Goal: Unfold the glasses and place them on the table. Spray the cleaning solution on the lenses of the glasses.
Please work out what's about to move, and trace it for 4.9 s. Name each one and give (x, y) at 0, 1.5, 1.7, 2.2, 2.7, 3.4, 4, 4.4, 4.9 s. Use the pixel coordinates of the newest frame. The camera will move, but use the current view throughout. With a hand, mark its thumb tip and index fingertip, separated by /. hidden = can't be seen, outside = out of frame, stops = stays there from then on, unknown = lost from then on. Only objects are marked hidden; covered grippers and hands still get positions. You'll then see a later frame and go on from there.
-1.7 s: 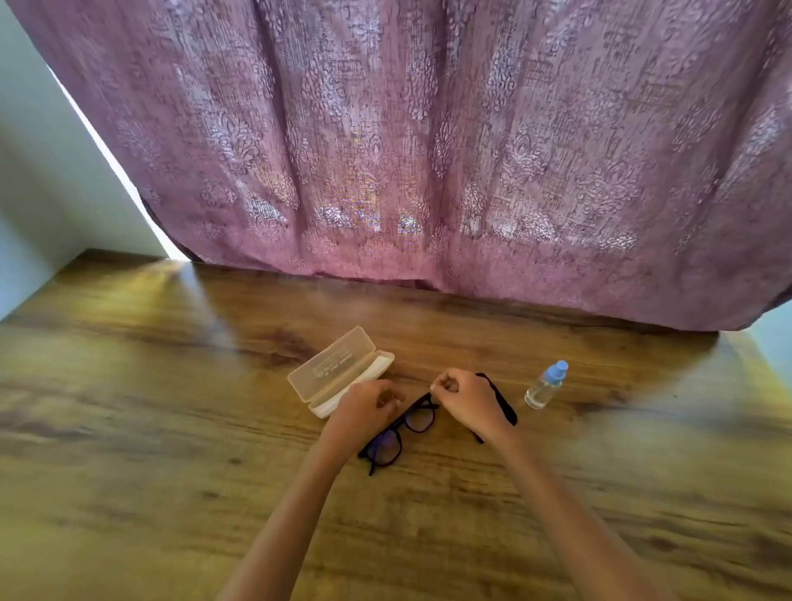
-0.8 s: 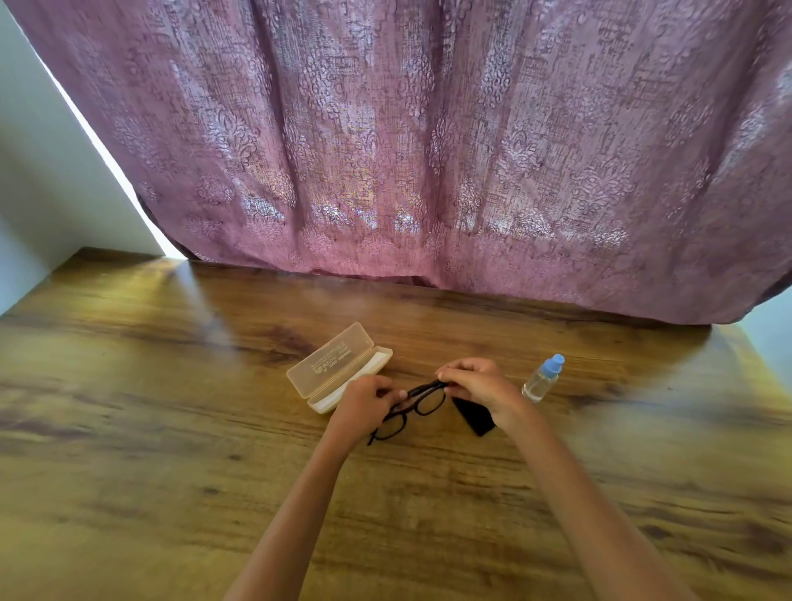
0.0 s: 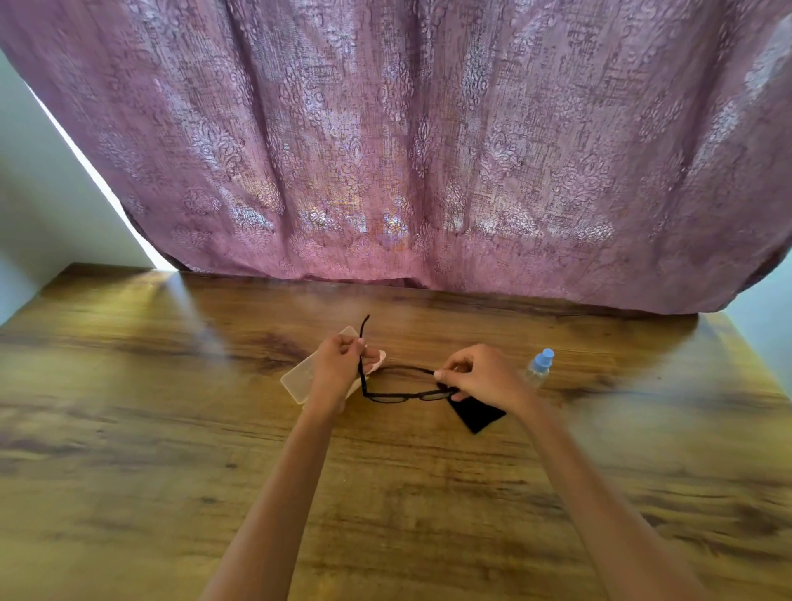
black-framed glasses: (410, 390) (457, 309) (456, 301) (453, 306) (458, 322) (445, 328) (440, 329) (428, 331) (422, 342)
small spray bottle with blue cap: (538, 369) (538, 369) (538, 369) (537, 371) (487, 355) (436, 350) (418, 372) (472, 350) (468, 348)
left hand: (358, 339)/(364, 342) (394, 316)/(407, 304) (395, 315)/(408, 298) (394, 325)/(406, 310) (398, 341)/(409, 322) (383, 351)/(395, 329) (373, 353)/(383, 335) (369, 354)/(376, 338) (360, 365)/(369, 348)
right hand: (433, 374)/(436, 378) (521, 292)/(517, 298) (540, 330)/(554, 318) (522, 377)/(544, 348) (473, 366)/(474, 323) (408, 365)/(415, 316) (394, 384)/(395, 335) (448, 345)/(456, 308) (445, 360)/(449, 316)

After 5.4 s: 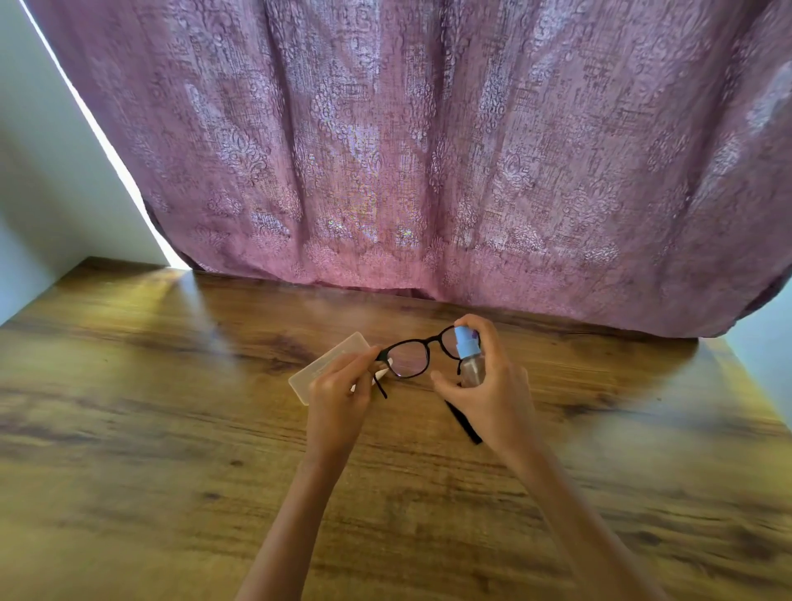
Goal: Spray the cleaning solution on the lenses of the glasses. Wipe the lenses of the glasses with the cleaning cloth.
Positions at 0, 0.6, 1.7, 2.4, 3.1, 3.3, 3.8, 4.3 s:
black-framed glasses: (432, 347) (432, 350) (434, 353) (434, 351) (452, 357) (452, 354) (448, 349) (458, 351)
small spray bottle with blue cap: (470, 356) (517, 359) (561, 406) stops
black cleaning cloth: (464, 423) (464, 423) (464, 423) (495, 421) (453, 393) (460, 381) (471, 365) (462, 360)
left hand: (367, 367)/(379, 350) (366, 369)/(379, 349) (369, 376)/(377, 356) (373, 374)/(379, 354) (396, 382)/(403, 361) (403, 379)/(410, 359) (396, 372)/(402, 355) (406, 376)/(414, 358)
right hand: (432, 371)/(451, 327) (504, 360)/(514, 321) (512, 435)/(523, 437) (491, 408)/(499, 398) (426, 386)/(443, 363) (429, 388)/(441, 358) (449, 383)/(448, 366) (444, 372)/(443, 356)

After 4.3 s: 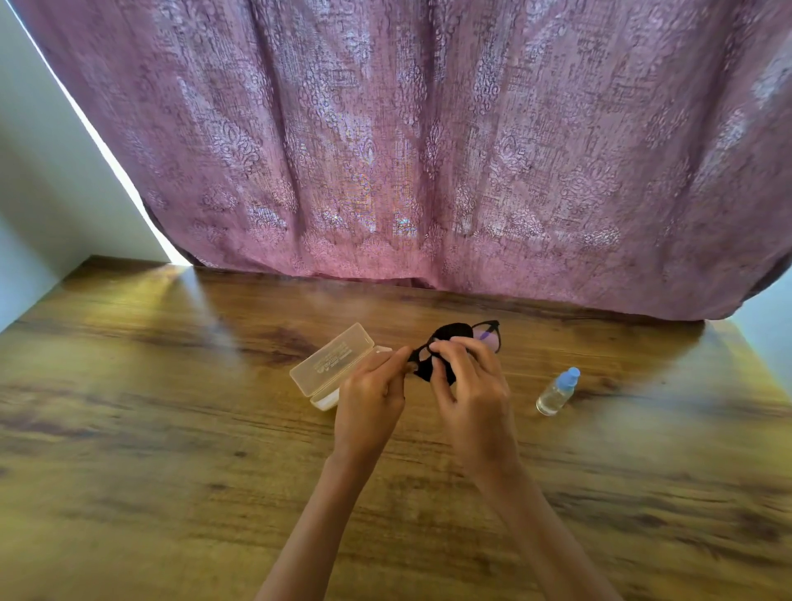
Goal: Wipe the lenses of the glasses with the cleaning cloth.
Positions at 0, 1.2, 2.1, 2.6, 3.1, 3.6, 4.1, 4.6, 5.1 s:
black cleaning cloth: (443, 346) (435, 369) (450, 370) (456, 364) (446, 369) (432, 369) (441, 376) (432, 373) (440, 374)
left hand: (403, 365)/(411, 347) (393, 365)/(404, 346) (388, 364)/(399, 345) (397, 364)/(404, 346) (385, 362)/(396, 344) (396, 366)/(405, 350) (387, 362)/(403, 344) (386, 363)/(398, 343) (382, 362)/(396, 342)
right hand: (441, 360)/(440, 344) (435, 366)/(441, 353) (442, 357)/(443, 338) (445, 350)/(449, 331) (438, 372)/(438, 353) (422, 371)/(422, 351) (430, 380)/(430, 359) (420, 376)/(420, 358) (428, 375)/(428, 358)

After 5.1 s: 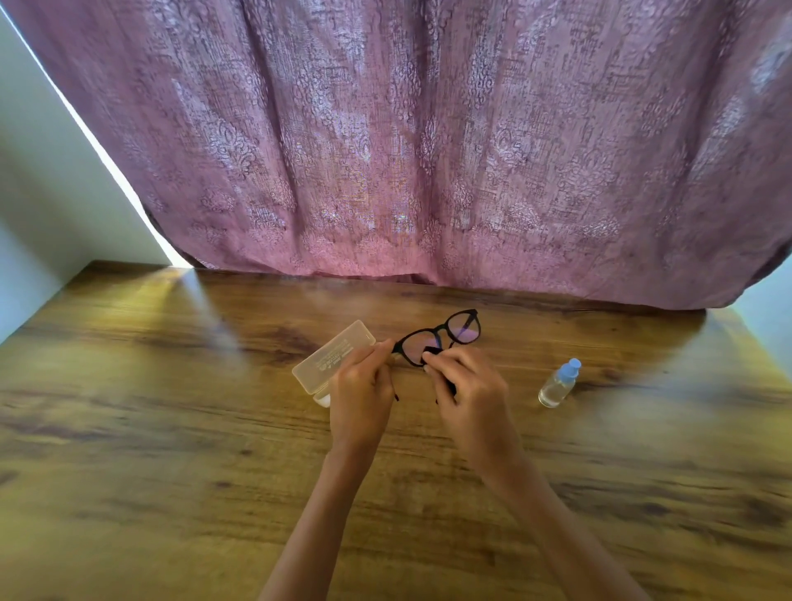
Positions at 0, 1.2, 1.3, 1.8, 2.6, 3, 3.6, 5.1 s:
black cleaning cloth: (441, 368) (449, 371) (436, 372) (441, 367) (451, 354) (437, 360) (429, 369) (454, 359)
right hand: (429, 370)/(428, 352) (436, 365)/(437, 347) (424, 371)/(423, 351) (429, 365)/(428, 347) (436, 341)/(434, 325) (422, 351)/(420, 334) (416, 371)/(414, 351) (440, 344)/(438, 328)

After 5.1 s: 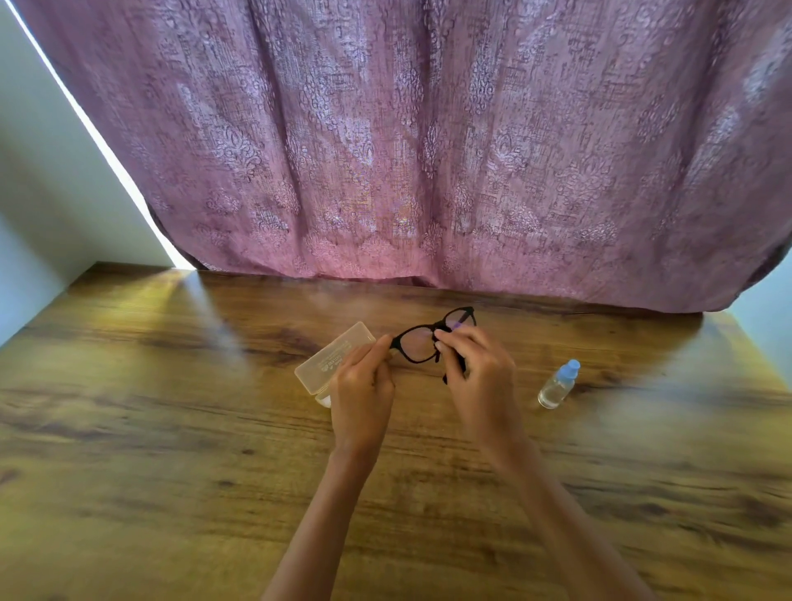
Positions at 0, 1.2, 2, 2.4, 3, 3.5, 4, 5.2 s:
black-framed glasses: (437, 332) (440, 347) (434, 356) (434, 351) (435, 348) (435, 348) (425, 348) (427, 352)
black cleaning cloth: (455, 359) (478, 354) (476, 360) (467, 363) (474, 358) (467, 360) (456, 368) (475, 355)
left hand: (380, 359)/(389, 338) (393, 371)/(394, 349) (446, 346)/(420, 366) (435, 340)/(424, 360) (435, 340)/(435, 350) (434, 342)/(438, 348) (424, 339)/(427, 357) (427, 342)/(427, 358)
right hand: (442, 345)/(440, 329) (478, 338)/(482, 325) (472, 347)/(475, 330) (453, 351)/(453, 332) (459, 341)/(456, 322) (453, 345)/(448, 325) (438, 352)/(437, 334) (464, 337)/(460, 319)

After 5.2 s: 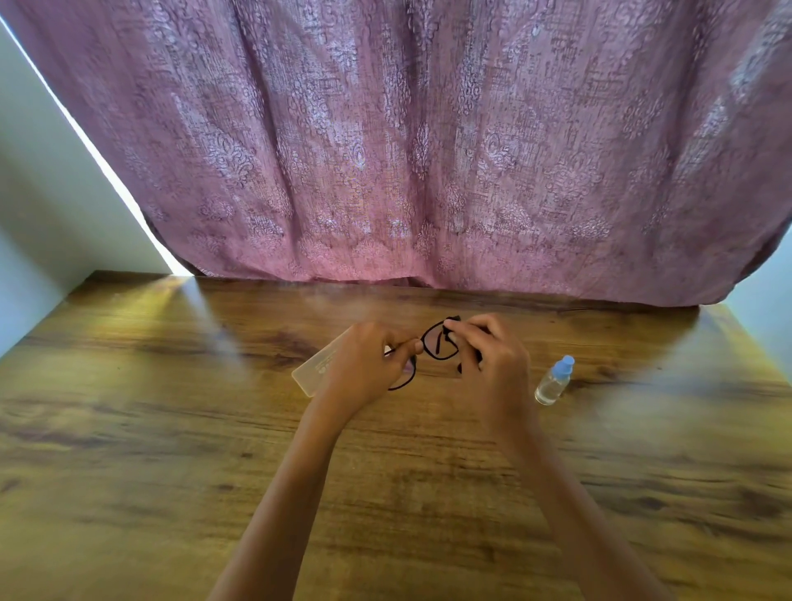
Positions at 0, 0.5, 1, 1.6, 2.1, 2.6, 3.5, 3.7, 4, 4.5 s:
black cleaning cloth: (468, 353) (477, 349) (457, 370) (468, 357) (449, 354) (476, 351) (456, 353) (460, 350) (471, 353) (472, 358)
right hand: (457, 335)/(452, 317) (465, 330)/(459, 312) (441, 354)/(437, 336) (455, 342)/(450, 325) (434, 340)/(433, 323) (460, 335)/(458, 320) (442, 334)/(439, 321) (445, 330)/(442, 317) (457, 334)/(455, 319) (459, 340)/(456, 324)

